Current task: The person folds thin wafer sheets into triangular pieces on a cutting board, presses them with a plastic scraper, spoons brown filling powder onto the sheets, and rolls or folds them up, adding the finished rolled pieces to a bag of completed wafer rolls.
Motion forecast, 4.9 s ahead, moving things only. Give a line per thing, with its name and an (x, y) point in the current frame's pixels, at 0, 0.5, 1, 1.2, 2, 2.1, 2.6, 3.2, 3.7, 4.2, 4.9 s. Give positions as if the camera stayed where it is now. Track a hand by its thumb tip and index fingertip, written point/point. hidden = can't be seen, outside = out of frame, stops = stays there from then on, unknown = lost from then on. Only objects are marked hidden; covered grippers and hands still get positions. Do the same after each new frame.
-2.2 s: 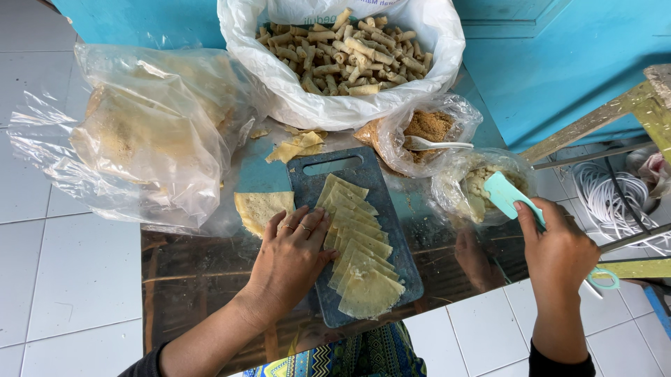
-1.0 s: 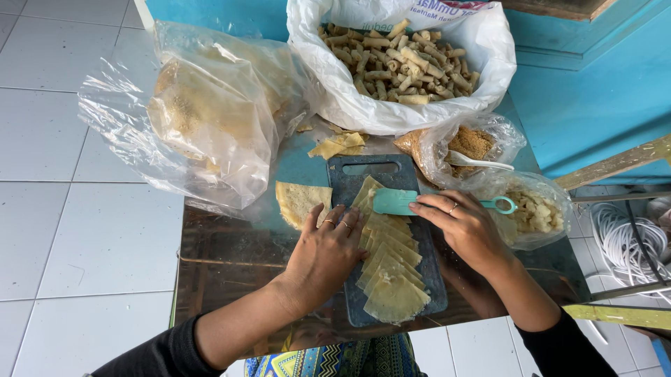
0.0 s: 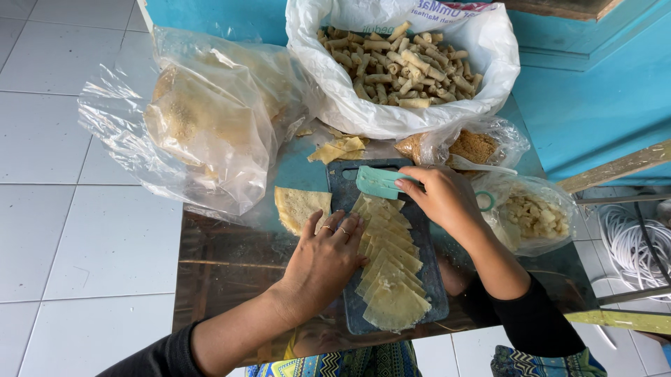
teal plastic spatula: (411, 190) (408, 194) (421, 189) (417, 189) (424, 186) (426, 188) (428, 186) (429, 202) (429, 199) (424, 193) (450, 188)
right hand: (397, 184)/(403, 174) (399, 191)/(404, 179) (412, 182)/(416, 172) (407, 185)/(413, 179) (408, 180)/(418, 173) (410, 181)/(419, 173) (412, 180)/(420, 173) (410, 189)/(423, 185) (414, 188)/(427, 182) (417, 185)/(427, 183) (448, 178)/(454, 173)

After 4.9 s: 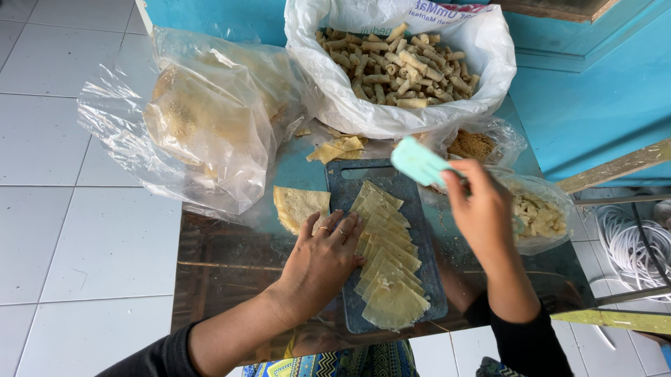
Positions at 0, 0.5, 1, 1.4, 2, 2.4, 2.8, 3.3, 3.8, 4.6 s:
teal plastic spatula: (446, 176) (580, 223) (555, 223) (571, 237) stops
white plastic spoon: (477, 165) (477, 165) (477, 165) (477, 165) (477, 165) (477, 165) (477, 165) (469, 162) (480, 154) (488, 153)
left hand: (362, 261)/(360, 219) (362, 258)/(363, 218) (358, 257)/(357, 219) (358, 275)/(348, 227) (367, 293)/(347, 230) (367, 294)/(347, 234) (366, 295)/(345, 236) (365, 294)/(347, 236) (369, 289)/(352, 232) (368, 296)/(352, 236)
right hand: (444, 173)/(451, 167) (594, 245)/(592, 230) (543, 230)/(534, 224) (435, 289)/(434, 269) (425, 291)/(418, 276) (430, 289)/(429, 278) (449, 267)/(451, 256) (470, 157)/(478, 151) (488, 158)/(496, 150) (501, 147)/(505, 144)

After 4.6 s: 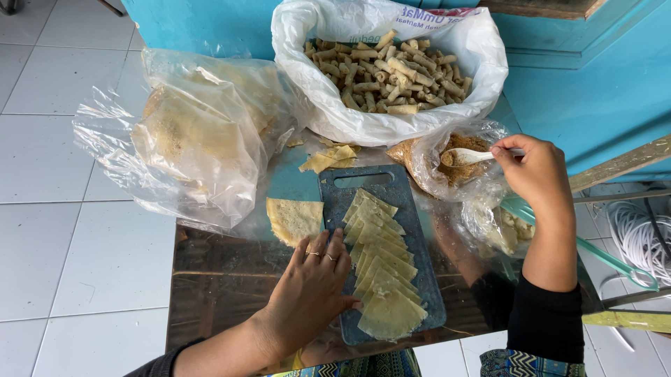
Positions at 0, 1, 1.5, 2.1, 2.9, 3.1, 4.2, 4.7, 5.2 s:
white plastic spoon: (481, 156) (440, 312) (432, 322) (431, 328) (473, 183) stops
left hand: (360, 308)/(343, 246) (375, 373)/(385, 348) (392, 362)/(391, 344) (388, 363)/(386, 351) (384, 361)/(381, 350) (381, 353)/(372, 344) (386, 355)/(381, 350) (382, 367)/(383, 348) (387, 343)/(375, 322)
right hand: (493, 150)/(497, 147) (461, 317)/(459, 310) (458, 335)/(460, 328) (457, 336)/(457, 330) (458, 278)/(464, 269) (428, 331)/(438, 320) (419, 343)/(422, 336) (411, 361)/(412, 339) (415, 347)/(410, 332)

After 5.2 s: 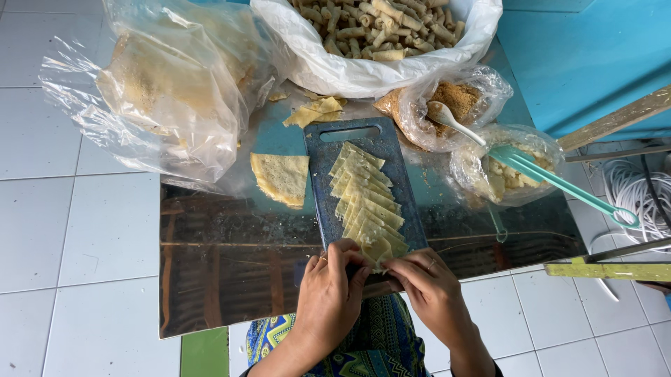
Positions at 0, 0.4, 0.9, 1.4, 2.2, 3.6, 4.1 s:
thin fan-shaped wafer sheet: (377, 261) (376, 256) (379, 253) (376, 248) (374, 237) (365, 221) (373, 231)
left hand: (365, 267)/(353, 249) (366, 266)/(361, 255) (368, 259)/(362, 254) (366, 261)/(366, 252) (363, 247)/(360, 238) (364, 239)/(350, 222) (364, 242)/(352, 227)
right hand: (394, 274)/(388, 259) (390, 263)/(391, 250) (391, 257)/(391, 249) (391, 265)/(384, 248) (392, 246)/(384, 230) (399, 238)/(378, 219) (417, 239)/(399, 226)

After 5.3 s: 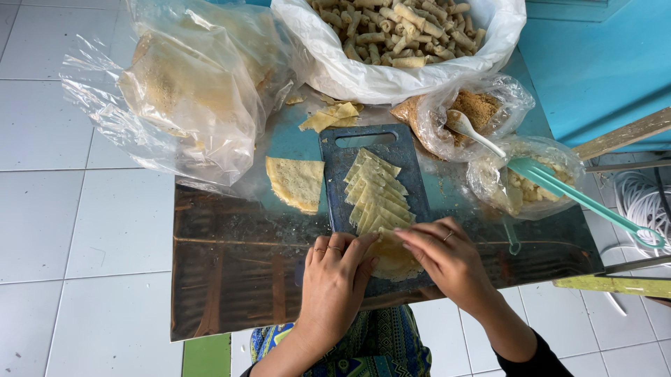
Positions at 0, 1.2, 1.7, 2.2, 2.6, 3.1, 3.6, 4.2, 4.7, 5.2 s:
white plastic spoon: (474, 133) (474, 133) (471, 125) (485, 122) (475, 128) (492, 122) (434, 244) (421, 273) (491, 122) (484, 126)
thin fan-shaped wafer sheet: (394, 260) (394, 260) (394, 260) (394, 260) (394, 260) (394, 260) (394, 260) (396, 275) (395, 267) (396, 261)
left hand: (374, 260)/(371, 236) (376, 269)/(362, 246) (367, 260)/(360, 233) (371, 260)/(365, 235) (372, 262)/(367, 237) (372, 262)/(369, 237) (373, 262)/(367, 241) (374, 268)/(366, 246) (379, 280)/(370, 255) (376, 283)/(382, 261)
right hand: (408, 248)/(399, 230) (464, 83)/(466, 81) (474, 128)/(476, 125) (495, 121)/(497, 119) (480, 127)/(481, 125) (507, 122)/(511, 120) (447, 246)/(447, 240) (439, 283)/(441, 282) (503, 141)/(513, 124) (412, 273)/(425, 263)

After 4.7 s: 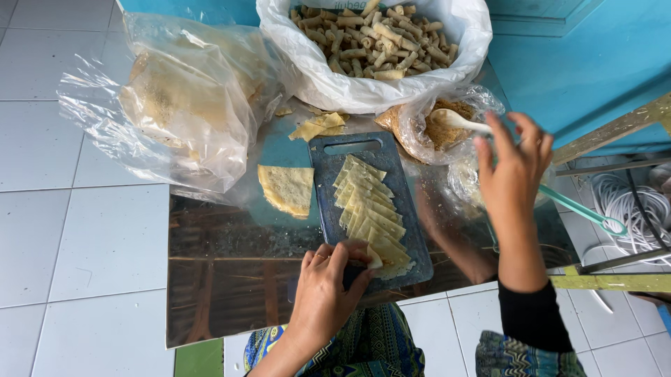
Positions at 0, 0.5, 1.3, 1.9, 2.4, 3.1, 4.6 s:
thin fan-shaped wafer sheet: (386, 259) (386, 259) (379, 257) (381, 260) (376, 261) (381, 259) (374, 239)
left hand: (371, 273)/(362, 250) (368, 277)/(373, 255) (362, 285)/(369, 263) (357, 280)/(371, 262) (363, 277)/(367, 261) (365, 262)/(370, 255) (366, 247)/(353, 227)
right hand: (478, 142)/(485, 126) (402, 268)/(414, 257) (382, 288)/(381, 261) (393, 272)/(392, 257) (389, 283)/(379, 261) (391, 257)/(392, 248) (390, 286)/(386, 233)

